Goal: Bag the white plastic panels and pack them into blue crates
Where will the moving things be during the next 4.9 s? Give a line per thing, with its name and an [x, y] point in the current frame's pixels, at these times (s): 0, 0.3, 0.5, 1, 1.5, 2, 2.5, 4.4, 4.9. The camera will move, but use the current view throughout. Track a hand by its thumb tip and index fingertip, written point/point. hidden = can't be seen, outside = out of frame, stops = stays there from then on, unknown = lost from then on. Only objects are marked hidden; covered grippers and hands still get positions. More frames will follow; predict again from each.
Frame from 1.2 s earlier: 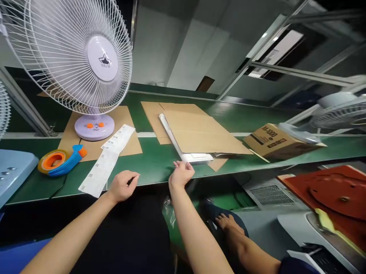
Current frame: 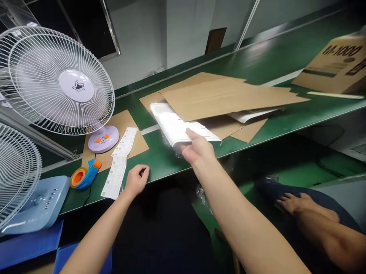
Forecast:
white plastic panel: [178, 126] [174, 125] [177, 127] [185, 138] [181, 139] [176, 141] [181, 139] hidden hidden
clear plastic bag: [170, 145] [175, 149] [173, 152] [149, 166] [163, 230] [111, 240] [117, 247] [132, 200] [116, 226]
left hand: [149, 169]/[150, 170] [176, 160]/[171, 142] [169, 160]/[170, 160] [127, 162]/[126, 155] [154, 239]/[149, 243] [80, 230]/[91, 228] outside/[99, 253] [118, 208]/[114, 215] [108, 217]/[105, 224]
right hand: [187, 130]/[192, 126] [195, 134]/[193, 129] [199, 138]/[195, 133] [191, 149]/[193, 140] [187, 153]/[190, 139] [184, 159]/[184, 141] [188, 156]/[189, 147] unknown

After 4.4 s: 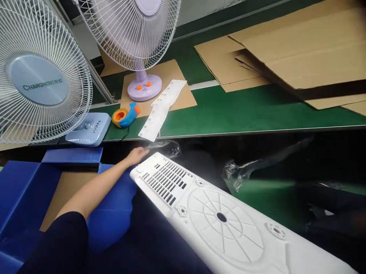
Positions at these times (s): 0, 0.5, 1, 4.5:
white plastic panel: hidden hidden [210, 198] [12, 251]
clear plastic bag: [163, 148] [146, 162] hidden [21, 250]
left hand: [149, 150]/[144, 156] [140, 155]/[136, 159] [156, 162]/[158, 161] outside

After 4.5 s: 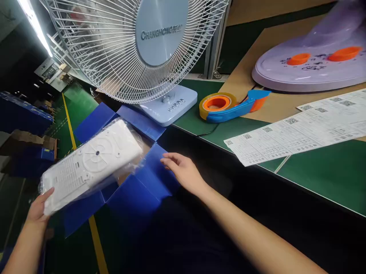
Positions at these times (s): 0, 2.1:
white label strip: [300, 129] [301, 120]
right hand: [161, 158]/[161, 156] [318, 140]/[350, 117]

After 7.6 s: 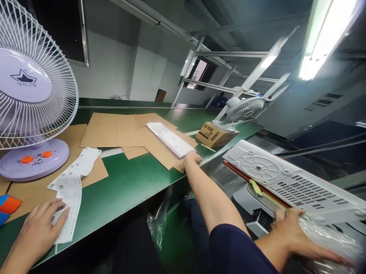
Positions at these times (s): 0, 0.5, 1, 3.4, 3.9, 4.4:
white plastic panel: [170, 140] [169, 139] [160, 137] [193, 197] [193, 212] hidden
clear plastic bag: hidden hidden hidden hidden [122, 177] [115, 181]
white label strip: [71, 189] [74, 189] [71, 191] [70, 180] stops
right hand: [192, 146]/[196, 149] [183, 144]/[182, 140] [164, 140]/[165, 136] [192, 244]/[201, 216] outside/[204, 263] unknown

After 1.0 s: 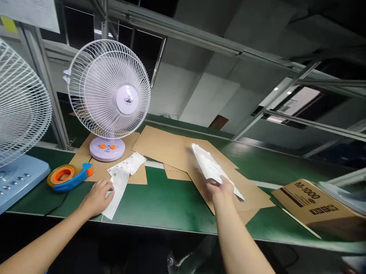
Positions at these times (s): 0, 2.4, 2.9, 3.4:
white plastic panel: [213, 169] [257, 268] outside hidden
clear plastic bag: hidden hidden [160, 191] [152, 191]
white label strip: [120, 180] [124, 171] stops
right hand: [217, 175]/[220, 171] outside outside unknown

